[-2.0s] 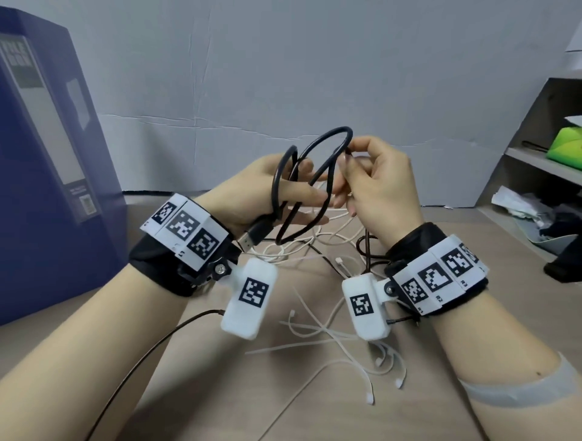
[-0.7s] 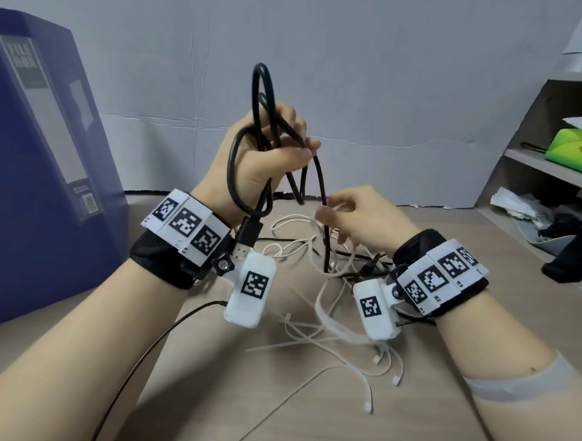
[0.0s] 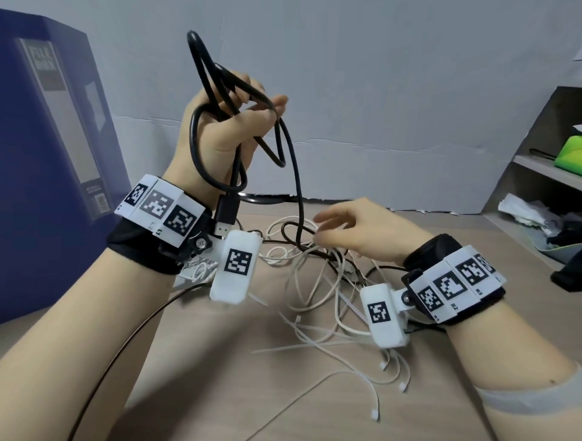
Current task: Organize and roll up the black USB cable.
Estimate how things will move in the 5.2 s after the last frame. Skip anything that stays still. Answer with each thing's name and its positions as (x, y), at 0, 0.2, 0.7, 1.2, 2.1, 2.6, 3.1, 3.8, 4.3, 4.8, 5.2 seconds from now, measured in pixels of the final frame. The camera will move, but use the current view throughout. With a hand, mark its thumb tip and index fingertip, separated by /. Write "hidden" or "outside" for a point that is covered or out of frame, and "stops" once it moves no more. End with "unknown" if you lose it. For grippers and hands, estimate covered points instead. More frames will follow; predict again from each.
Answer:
black USB cable: (238, 123) (248, 125) (268, 135) (312, 185) (282, 161) (262, 157) (261, 150) (279, 143) (274, 133) (288, 141) (285, 175)
tangled white cable: (316, 273) (316, 273) (316, 273) (316, 273) (319, 258) (324, 239) (328, 241) (320, 262) (315, 266) (328, 262) (328, 262)
left hand: (277, 121)/(261, 99) (289, 123)/(273, 99) (298, 147)/(281, 128) (330, 209)/(327, 196) (301, 163)/(300, 159) (273, 145)/(271, 149) (274, 141)/(274, 146) (297, 138)/(294, 137) (292, 125)/(292, 118) (304, 125)/(303, 118) (276, 164)/(280, 159)
right hand: (313, 236)/(311, 220) (300, 232)/(294, 226) (323, 194)/(324, 192) (354, 148)/(356, 150) (323, 237)/(309, 209) (343, 200)/(347, 213) (359, 231)/(362, 217) (302, 230)/(321, 241) (291, 244)/(318, 260) (340, 178)/(339, 165) (420, 189)/(402, 169)

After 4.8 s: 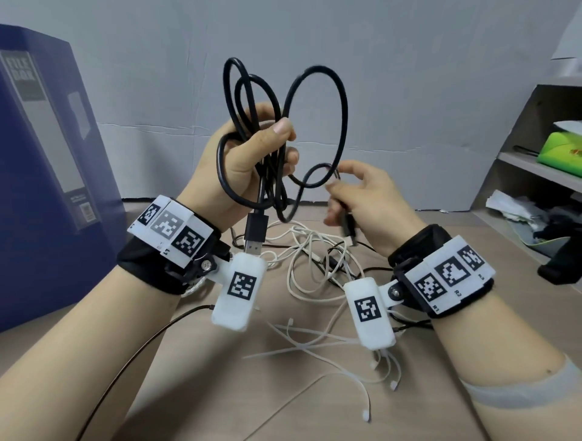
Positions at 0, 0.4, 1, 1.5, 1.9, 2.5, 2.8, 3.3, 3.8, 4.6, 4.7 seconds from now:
black USB cable: (273, 145) (273, 179) (285, 203) (298, 208) (309, 212) (336, 195) (326, 181) (325, 195) (334, 177) (323, 186) (323, 185)
left hand: (287, 129)/(285, 123) (263, 169)/(267, 163) (254, 186)/(269, 171) (284, 192)/(304, 172) (314, 198)/(327, 181) (318, 205)/(325, 202) (298, 186)/(306, 178) (301, 178)/(310, 177) (293, 144)/(316, 157) (308, 200)/(322, 166) (305, 206)/(321, 166)
right hand: (327, 180)/(326, 168) (406, 189)/(388, 170) (403, 221)/(394, 228) (348, 193)/(343, 191) (317, 169)/(342, 150) (366, 151)/(372, 146) (381, 158)/(385, 137) (335, 170)/(336, 178) (352, 155)/(353, 158) (341, 162)/(346, 160) (343, 161)/(347, 160)

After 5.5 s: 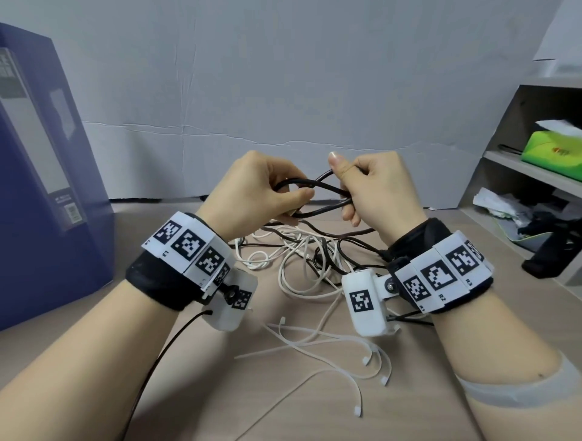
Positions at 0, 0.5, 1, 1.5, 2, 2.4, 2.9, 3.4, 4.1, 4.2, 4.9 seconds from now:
black USB cable: (316, 198) (317, 197) (307, 200) (316, 177) (312, 199) (281, 190) (273, 206) (277, 211) (299, 202) (299, 194) (263, 148)
left hand: (310, 194)/(309, 191) (307, 183)/(302, 179) (311, 179)/(318, 166) (301, 168)/(303, 177) (316, 228)/(300, 233) (276, 206)/(258, 227) (261, 147)/(282, 173) (272, 148)/(278, 177) (307, 224)/(312, 224) (306, 209)/(313, 218) (281, 140)/(272, 158)
right hand: (332, 153)/(351, 193) (336, 144)/(339, 187) (302, 164)/(306, 185) (317, 173)/(329, 145) (341, 162)/(336, 136) (327, 151)/(322, 162) (305, 221)/(311, 224) (307, 219)/(319, 216) (325, 200)/(308, 195) (328, 193)/(315, 189) (314, 170)/(312, 186)

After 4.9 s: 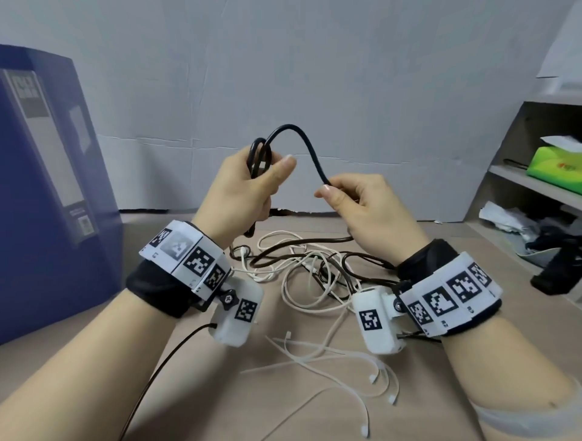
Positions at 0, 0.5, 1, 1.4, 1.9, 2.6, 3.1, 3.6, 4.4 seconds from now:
black USB cable: (271, 164) (277, 180) (271, 159) (266, 153) (260, 141) (204, 141) (295, 210) (261, 171) (277, 193)
left hand: (289, 157)/(280, 173) (301, 185)/(301, 186) (296, 145)/(303, 153) (292, 123)/(305, 144) (282, 114)/(296, 134) (223, 111)/(226, 126) (323, 240)/(318, 218) (268, 167)/(273, 171) (288, 198)/(294, 190)
right hand: (321, 185)/(319, 201) (290, 214)/(314, 238) (298, 212)/(293, 221) (295, 210)/(289, 217) (306, 205)/(295, 216) (292, 217)/(297, 230) (304, 203)/(308, 195) (303, 201)/(305, 197) (280, 232)/(300, 251)

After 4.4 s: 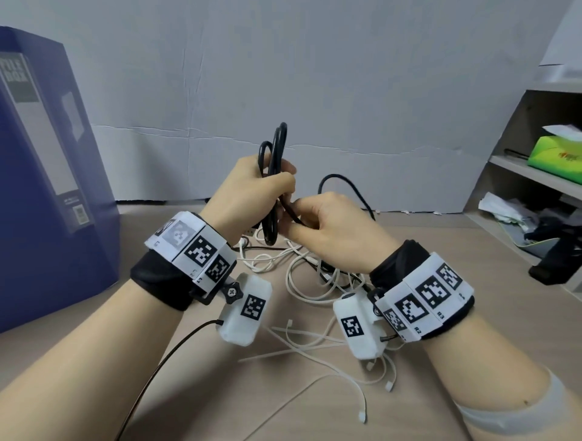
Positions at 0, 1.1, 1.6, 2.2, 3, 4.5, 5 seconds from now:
black USB cable: (275, 182) (285, 193) (280, 184) (250, 160) (247, 157) (295, 183) (282, 188)
left hand: (286, 187)/(293, 179) (323, 208)/(294, 202) (287, 186)/(290, 188) (284, 137)/(264, 151) (278, 146)/(264, 141) (334, 192)/(321, 188) (290, 200)/(289, 192)
right hand: (278, 222)/(298, 240) (324, 165)/(322, 181) (323, 169)/(321, 177) (310, 192)/(298, 193) (308, 224)/(282, 203) (314, 174)/(319, 186) (316, 157)/(312, 193)

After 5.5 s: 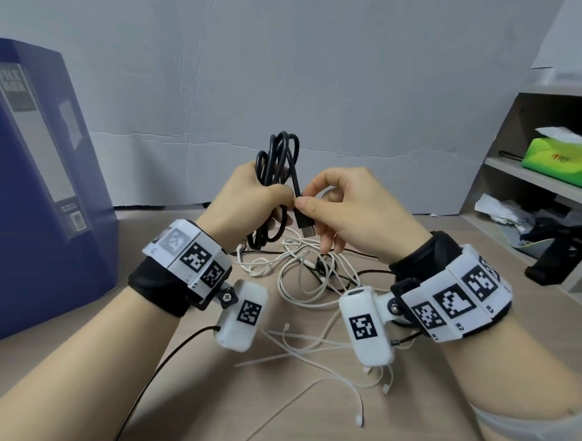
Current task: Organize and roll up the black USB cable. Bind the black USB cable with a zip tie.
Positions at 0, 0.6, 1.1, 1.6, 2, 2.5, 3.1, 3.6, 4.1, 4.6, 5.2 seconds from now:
black USB cable: (276, 186) (278, 174) (244, 150) (260, 150) (258, 152) (264, 161) (261, 174) (278, 186) (281, 185) (263, 182) (268, 188)
white zip tie: (316, 344) (316, 344) (316, 344) (316, 344) (344, 317) (371, 294) (354, 174) (345, 164) (342, 168) (302, 178) (287, 212)
left hand: (287, 198)/(287, 187) (310, 179)/(302, 160) (275, 153)/(262, 140) (284, 150)/(276, 153) (283, 154)/(276, 152) (287, 164)/(283, 156) (281, 180)/(284, 182) (300, 191)/(306, 187) (310, 183)/(307, 180) (280, 181)/(285, 184) (287, 194)/(283, 200)
right hand: (299, 201)/(305, 203) (300, 196)/(292, 200) (304, 285)/(317, 296) (324, 314)/(337, 326) (332, 292)/(346, 302) (347, 280)/(364, 294) (349, 180)/(352, 187) (339, 170)/(338, 180) (318, 168)/(313, 181) (287, 175)/(294, 179) (267, 226)/(280, 201)

